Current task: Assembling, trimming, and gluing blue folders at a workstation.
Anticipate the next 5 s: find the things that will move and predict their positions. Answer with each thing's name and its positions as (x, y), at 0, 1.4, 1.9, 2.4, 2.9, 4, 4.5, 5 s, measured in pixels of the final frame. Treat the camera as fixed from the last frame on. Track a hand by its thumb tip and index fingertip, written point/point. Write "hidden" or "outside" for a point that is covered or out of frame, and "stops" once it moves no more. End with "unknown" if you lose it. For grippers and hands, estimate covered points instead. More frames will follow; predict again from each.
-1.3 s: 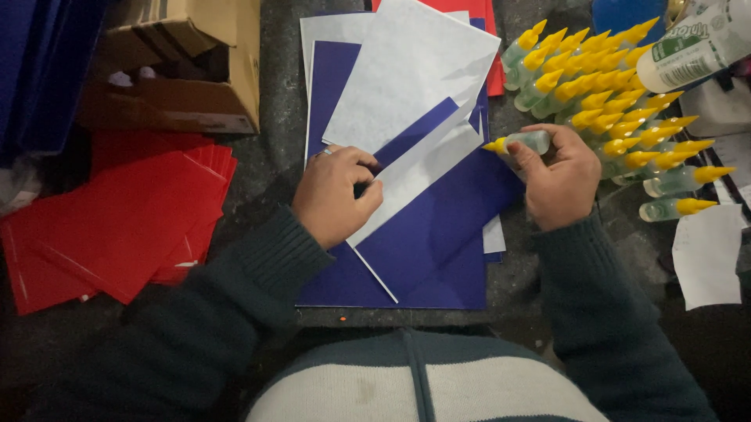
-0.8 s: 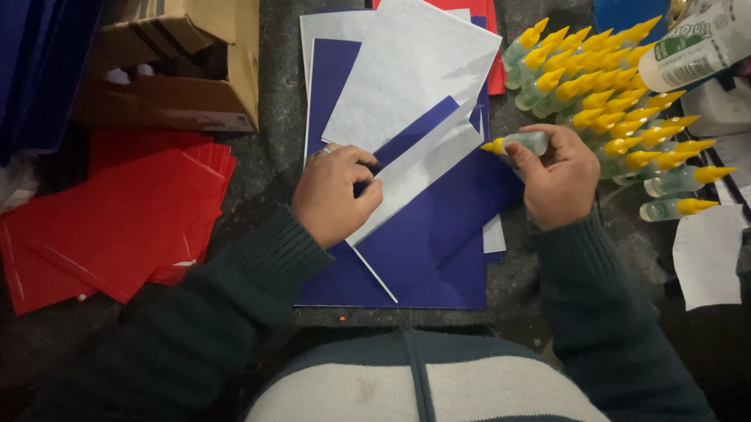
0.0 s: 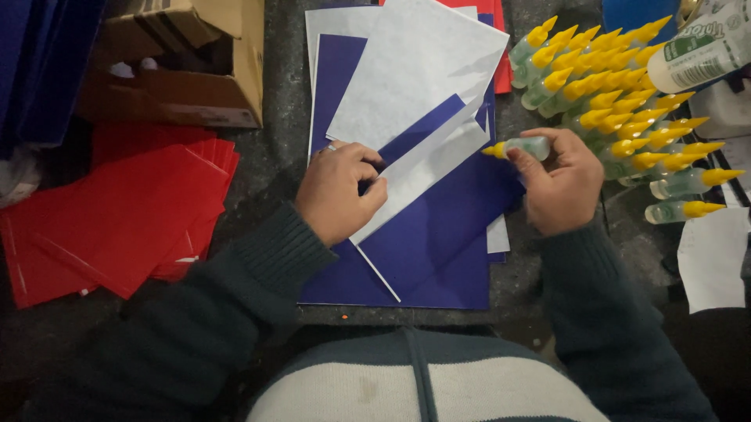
small glue bottle with yellow nozzle: (520, 148) (514, 152) (512, 155) (501, 165) (489, 180) (463, 202) (443, 219) (421, 236)
right hand: (513, 150)/(524, 139) (510, 157)/(520, 142) (506, 162)/(514, 147) (497, 172)/(506, 155) (485, 187)/(494, 168) (460, 210)/(469, 192) (439, 230)/(448, 209) (419, 248)/(428, 224)

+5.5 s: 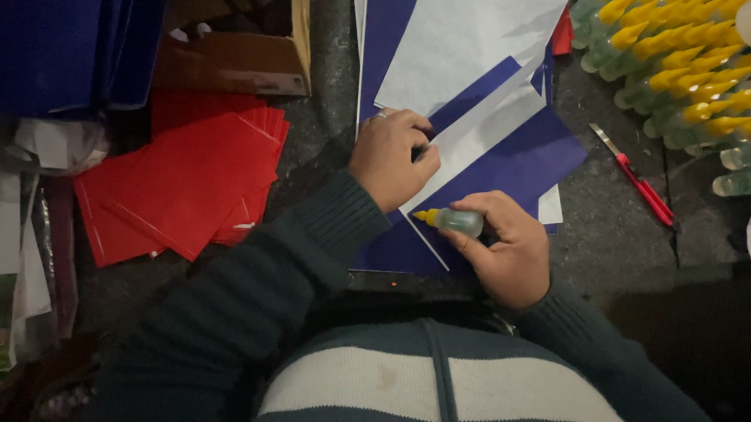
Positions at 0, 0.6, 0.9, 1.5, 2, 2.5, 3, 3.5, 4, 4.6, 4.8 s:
small glue bottle with yellow nozzle: (451, 220) (451, 220) (580, 177) (633, 186) (657, 180) (627, 179) (617, 176) stops
left hand: (434, 151)/(422, 154) (435, 151)/(423, 158) (438, 152)/(428, 156) (442, 147)/(434, 158) (436, 169)/(454, 141) (442, 187)/(458, 137) (443, 188)/(459, 137) (442, 187)/(457, 135) (471, 225)/(485, 161) (410, 311)/(426, 222) (408, 308)/(423, 220)
right hand: (449, 231)/(457, 206) (452, 231)/(459, 208) (590, 194)/(600, 168) (643, 196)/(655, 183) (655, 192)/(679, 155) (612, 187)/(650, 171) (596, 224)/(633, 195) (475, 177)/(529, 111) (487, 163)/(534, 114) (474, 183)/(516, 130) (421, 276)/(439, 204)

